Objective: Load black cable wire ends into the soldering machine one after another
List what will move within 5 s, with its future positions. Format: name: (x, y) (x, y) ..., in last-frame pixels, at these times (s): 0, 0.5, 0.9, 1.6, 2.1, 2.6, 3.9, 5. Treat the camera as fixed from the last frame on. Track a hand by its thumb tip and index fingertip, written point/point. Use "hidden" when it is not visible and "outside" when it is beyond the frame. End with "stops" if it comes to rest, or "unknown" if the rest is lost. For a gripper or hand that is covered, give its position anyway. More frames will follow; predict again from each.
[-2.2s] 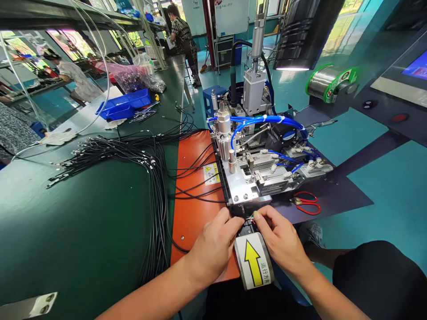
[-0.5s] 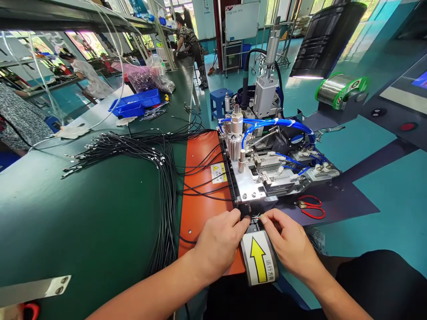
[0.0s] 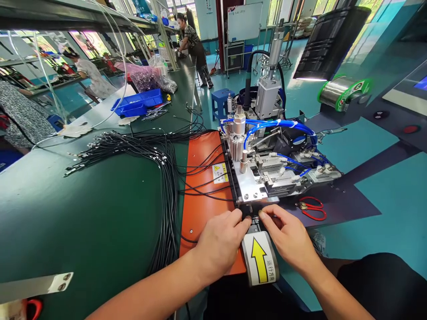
black cable with stripped wire ends: (187, 240) (188, 240) (188, 241) (185, 244) (204, 250) stops
bundle of black cables: (167, 179) (167, 179) (167, 179) (167, 179) (167, 179) (167, 181) (160, 188) (158, 188)
left hand: (243, 229)/(249, 223) (238, 227)/(241, 232) (235, 228)/(241, 230) (237, 229)/(243, 229) (210, 211)/(215, 210) (175, 225)/(163, 211) (146, 256)/(148, 244) (158, 252)/(160, 243)
right hand: (260, 213)/(260, 219) (262, 211)/(263, 222) (261, 210)/(263, 223) (268, 214)/(271, 227) (279, 266)/(286, 283) outside/(197, 315) (151, 252)/(157, 244) (160, 220)/(164, 226)

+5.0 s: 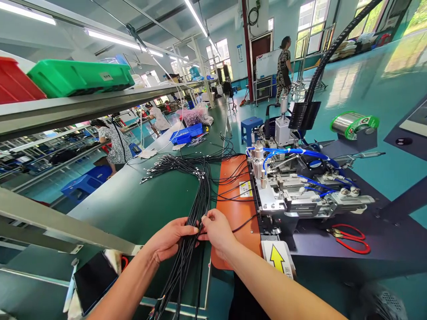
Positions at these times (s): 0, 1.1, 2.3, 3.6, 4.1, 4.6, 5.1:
black cable with stripped wire ends: hidden (206, 195) hidden hidden (219, 206) (227, 211) (227, 213)
left hand: (202, 231)/(203, 228) (206, 225)/(204, 219) unknown
right hand: (202, 215)/(204, 219) (203, 210)/(203, 210) unknown

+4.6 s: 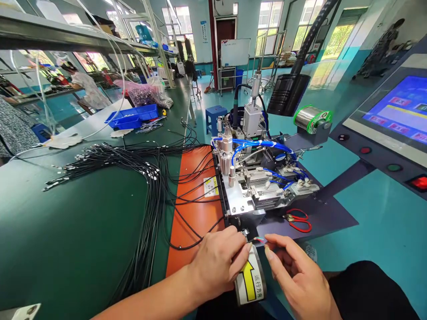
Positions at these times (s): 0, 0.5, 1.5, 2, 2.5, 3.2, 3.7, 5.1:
black cable with stripped wire ends: (187, 223) (187, 226) (186, 227) (186, 228) (184, 228) (183, 228) (184, 228) (182, 233)
right hand: (268, 252)/(264, 241) (263, 238)/(260, 247) (255, 241)/(253, 238) (261, 228)/(257, 235) (255, 242)/(250, 241) (255, 244)/(250, 240) (254, 242)/(249, 240) (254, 236)/(254, 248)

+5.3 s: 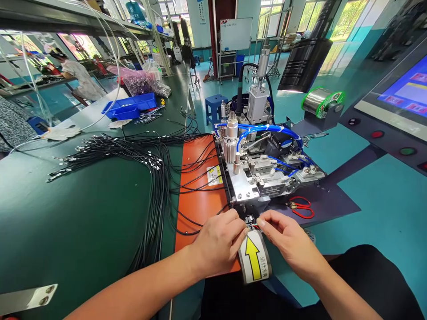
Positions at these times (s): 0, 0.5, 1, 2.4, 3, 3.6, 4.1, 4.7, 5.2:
left hand: (246, 230)/(241, 238) (239, 226)/(248, 225) (238, 225)/(246, 225) (238, 227)/(244, 228) (236, 229)/(238, 232) (235, 227)/(237, 232) (232, 225)/(233, 232) (200, 183)/(205, 183) (155, 231)/(153, 239)
right hand: (258, 219)/(258, 230) (257, 212)/(256, 221) (256, 211)/(256, 221) (259, 214)/(257, 222) (257, 216)/(258, 226) (256, 213)/(254, 217) (255, 211)/(255, 221) (264, 237)/(260, 242) (242, 275)/(238, 283)

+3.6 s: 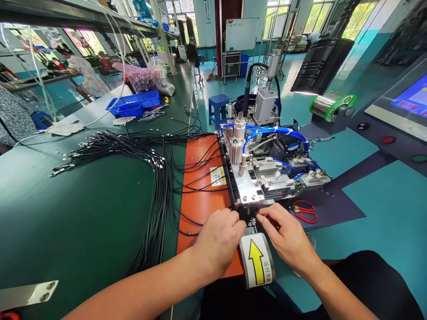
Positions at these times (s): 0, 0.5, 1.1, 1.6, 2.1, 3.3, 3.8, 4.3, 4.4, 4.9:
black cable with stripped wire ends: (189, 220) (190, 220) (200, 220) (200, 220) (200, 220) (200, 220) (200, 220) hidden hidden hidden
black cable with stripped wire ends: hidden hidden hidden (166, 196) (203, 199) (208, 189) (212, 186) (197, 200) stops
bundle of black cables: (161, 180) (161, 180) (161, 180) (159, 184) (161, 180) (163, 183) (173, 182) stops
left hand: (239, 229)/(240, 234) (235, 227)/(236, 235) (207, 185)/(211, 184) (158, 230)/(156, 239) (176, 218)/(167, 208) (132, 278)/(138, 264) (193, 233)/(193, 231) (257, 240)/(250, 237) (256, 235)/(252, 236) (254, 232)/(251, 238)
right hand: (261, 216)/(258, 220) (259, 214)/(259, 224) (270, 242)/(265, 246) (247, 280)/(242, 287) (222, 262)/(215, 250) (247, 242)/(242, 232) (252, 236)/(243, 224) (260, 230)/(255, 225) (262, 232)/(259, 219) (275, 234)/(272, 227)

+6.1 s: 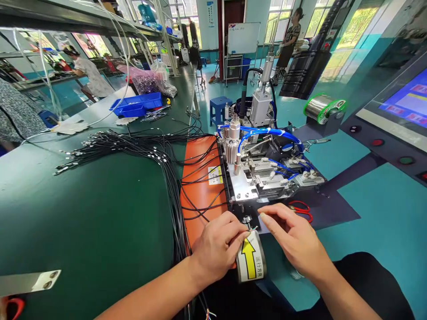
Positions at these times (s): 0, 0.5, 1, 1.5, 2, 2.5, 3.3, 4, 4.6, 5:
right hand: (262, 215)/(257, 217) (258, 230)/(251, 224) (258, 235)/(251, 225) (258, 235)/(251, 229) (257, 232)/(252, 227) (252, 232)/(250, 239) (254, 228)/(246, 224) (251, 228)/(247, 232) (255, 218)/(249, 222) (253, 219)/(252, 230)

